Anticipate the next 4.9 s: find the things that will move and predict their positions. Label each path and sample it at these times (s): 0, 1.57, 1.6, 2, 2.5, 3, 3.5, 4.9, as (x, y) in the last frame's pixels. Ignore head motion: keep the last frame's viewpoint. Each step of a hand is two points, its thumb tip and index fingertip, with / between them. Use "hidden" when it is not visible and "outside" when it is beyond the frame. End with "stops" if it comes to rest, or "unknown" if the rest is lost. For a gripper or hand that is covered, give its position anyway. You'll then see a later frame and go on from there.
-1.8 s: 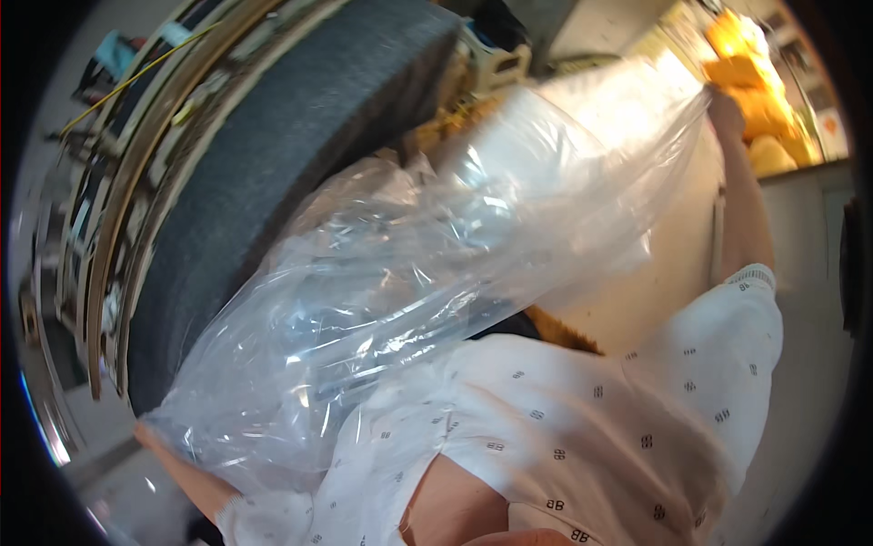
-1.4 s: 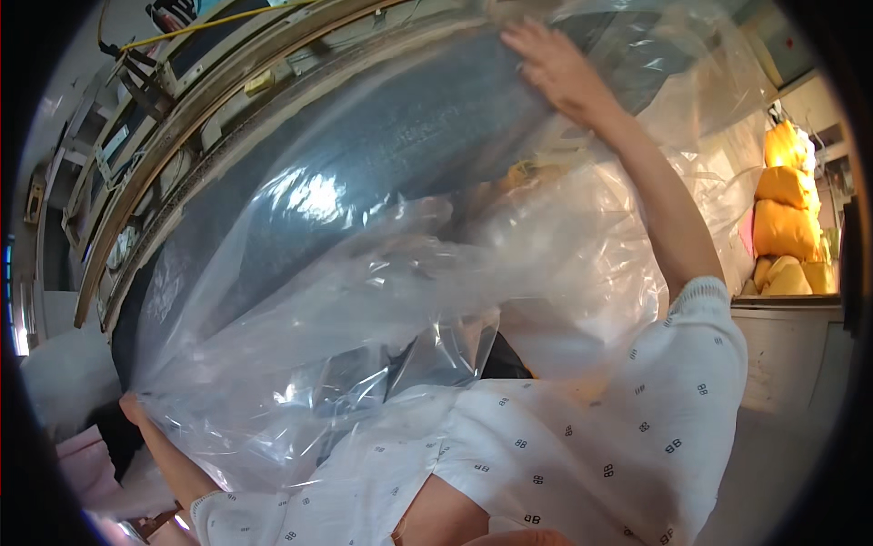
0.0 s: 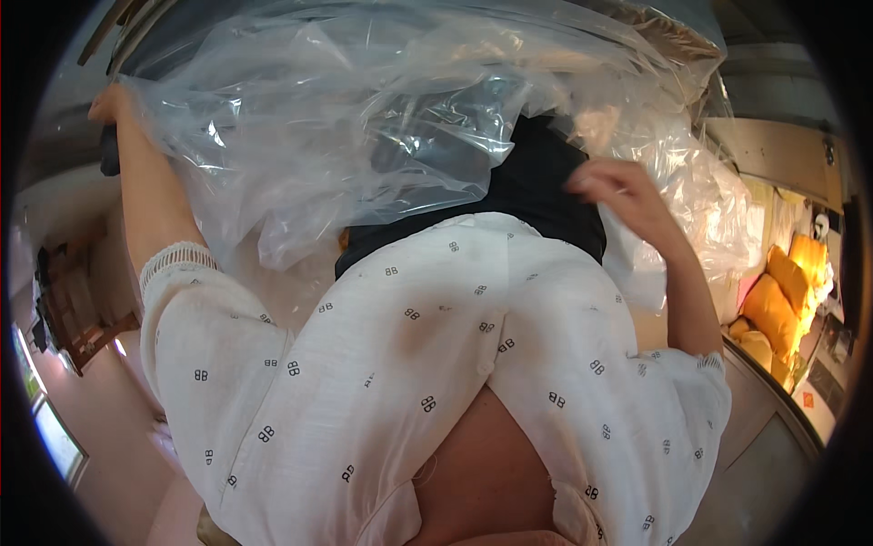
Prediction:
large clear plastic bag: (368, 130) (442, 53) (444, 50) (455, 54) (425, 69) (385, 31) (369, 45) (422, 22)
left hand: (104, 100)/(105, 98) (84, 176)/(81, 179) (84, 177)/(81, 178) (88, 172)/(87, 177) (69, 261)/(70, 254) (50, 181)/(58, 168) (110, 69)/(110, 72) (86, 110)/(98, 108)
right hand: (595, 173)/(590, 148) (691, 53)/(702, 23) (686, 47)/(698, 19) outside outside unknown

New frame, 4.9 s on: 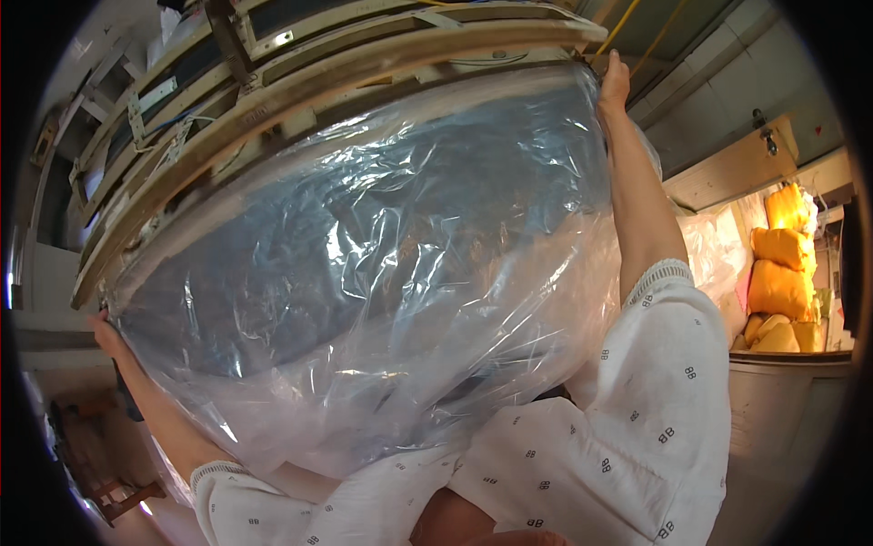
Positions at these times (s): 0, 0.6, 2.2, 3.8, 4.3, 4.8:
large clear plastic bag: (389, 266) (432, 296) (479, 339) (367, 382) (411, 328) (488, 364)
left hand: (93, 314)/(103, 312) (143, 234)/(141, 218) (127, 289)/(127, 290) (111, 320)/(112, 323) (132, 290)/(134, 288) (142, 295)/(141, 289)
right hand: (612, 53)/(606, 67) (642, 147)/(630, 157) (770, 259)/(772, 262) (641, 273)/(658, 255) (628, 306)/(624, 305) (829, 201)/(836, 183)

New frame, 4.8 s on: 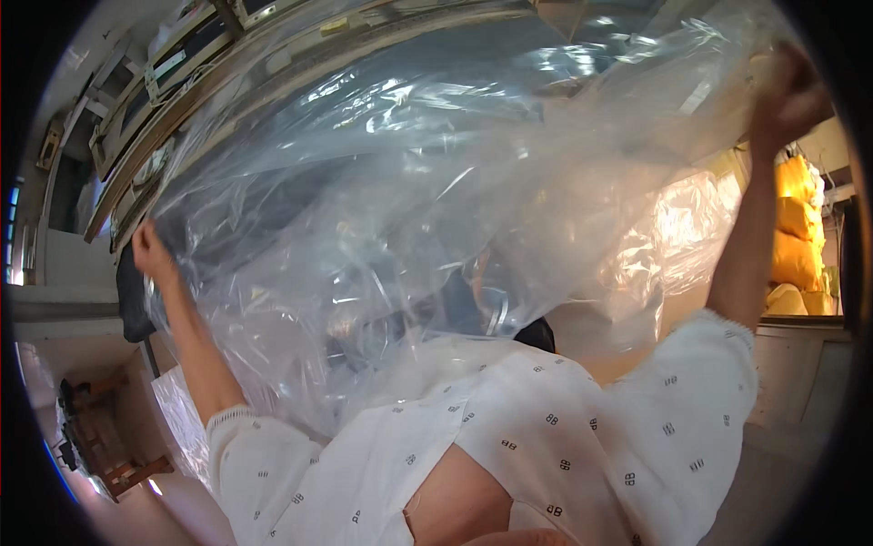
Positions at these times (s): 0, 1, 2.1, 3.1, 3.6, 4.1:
large clear plastic bag: (409, 205) (379, 198) (337, 210) (350, 200) (343, 194) (370, 206)
left hand: (147, 222)/(147, 219) (125, 302)/(124, 303) (92, 329)/(94, 322) (106, 263)/(110, 265) (105, 266)/(110, 270) (158, 171)/(152, 163)
right hand: (767, 51)/(771, 35) (542, 3)/(536, 14) outside (502, 4)/(523, 3) outside/(545, 6) (573, 46)/(558, 56)

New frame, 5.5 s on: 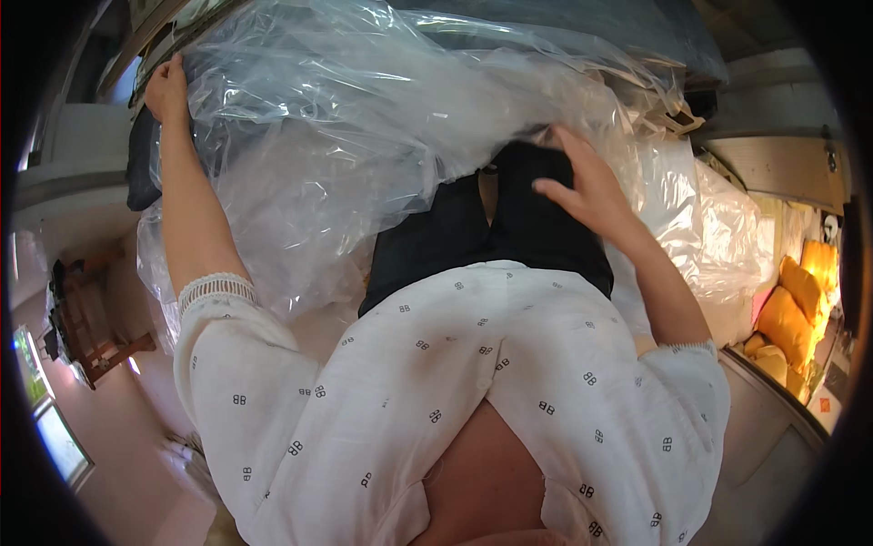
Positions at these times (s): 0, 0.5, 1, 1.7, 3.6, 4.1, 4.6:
large clear plastic bag: (382, 116) (480, 120) (504, 95) (469, 109) (421, 83) (427, 78) (427, 78)
left hand: (177, 55)/(171, 66) (230, 46)/(229, 47) (245, 27)/(243, 36) (162, 141)/(165, 144) (157, 70)/(160, 71) (146, 81)/(152, 83) (148, 79)/(153, 87)
right hand: (553, 172)/(551, 151) (827, 239)/(814, 232) (803, 236)/(799, 219) (672, 60)/(681, 35) outside outside outside

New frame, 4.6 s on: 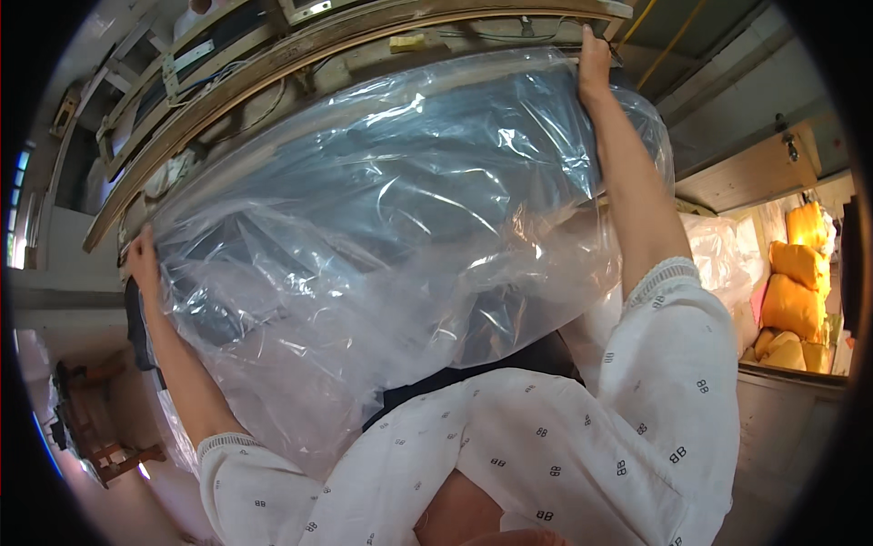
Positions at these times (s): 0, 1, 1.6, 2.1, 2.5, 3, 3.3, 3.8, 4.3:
large clear plastic bag: (382, 239) (352, 255) (277, 380) (303, 524) (313, 543) hidden hidden hidden hidden
clear plastic sheet: hidden hidden hidden hidden hidden (622, 307) (622, 307) (613, 288) (613, 293)
left hand: (133, 240)/(138, 246) (311, 352)/(305, 357) (272, 413)/(260, 417) outside outside (357, 445)/(342, 433) (309, 466)/(301, 462) (337, 334)/(325, 347) (525, 270)/(515, 271)
right hand: (581, 29)/(575, 40) (451, 329)/(421, 294) (295, 485)/(249, 450) (386, 179)/(363, 173) (455, 133)/(443, 120) (700, 235)/(699, 231) (675, 286)/(671, 286) (598, 248)/(603, 259) (618, 277)/(620, 286)

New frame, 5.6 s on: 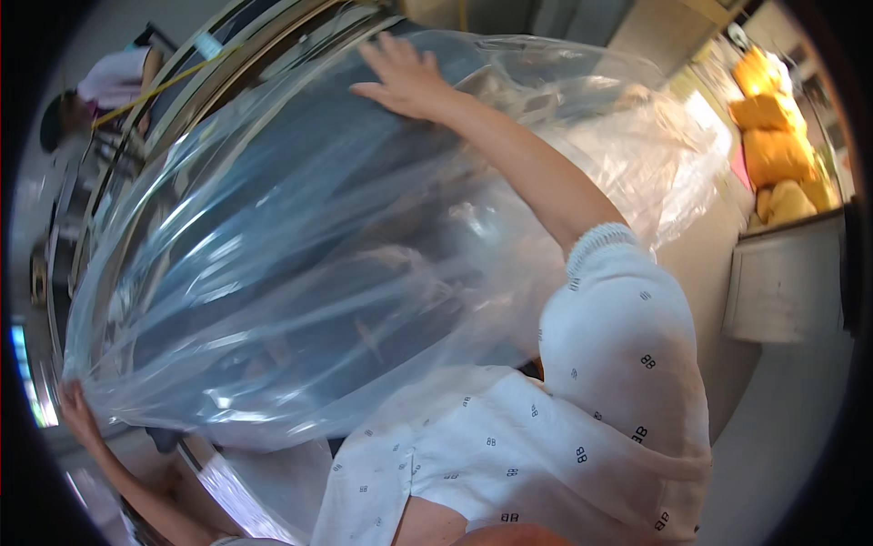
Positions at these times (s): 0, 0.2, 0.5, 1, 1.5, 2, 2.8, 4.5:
clear plastic sheet: (368, 246) (342, 296) (275, 337) (254, 326) (257, 320) (290, 292) (197, 421) (197, 421)
clear plastic sheet: hidden hidden (237, 508) (237, 508) (237, 508) (237, 508) (264, 530) (426, 206)
left hand: (72, 385)/(62, 378) (84, 397)/(66, 388) (200, 386)/(161, 373) (173, 394)/(170, 398) (160, 364)/(143, 373) (142, 407)/(141, 414) (247, 505)/(249, 508) (181, 401)/(149, 376)
right hand: (360, 90)/(368, 45) (402, 85)/(409, 51) (490, 53)/(491, 49) (463, 53)/(458, 31) (457, 20)/(468, 24) (378, 63)/(373, 43) (152, 301)/(151, 286) (792, 224)/(787, 207)

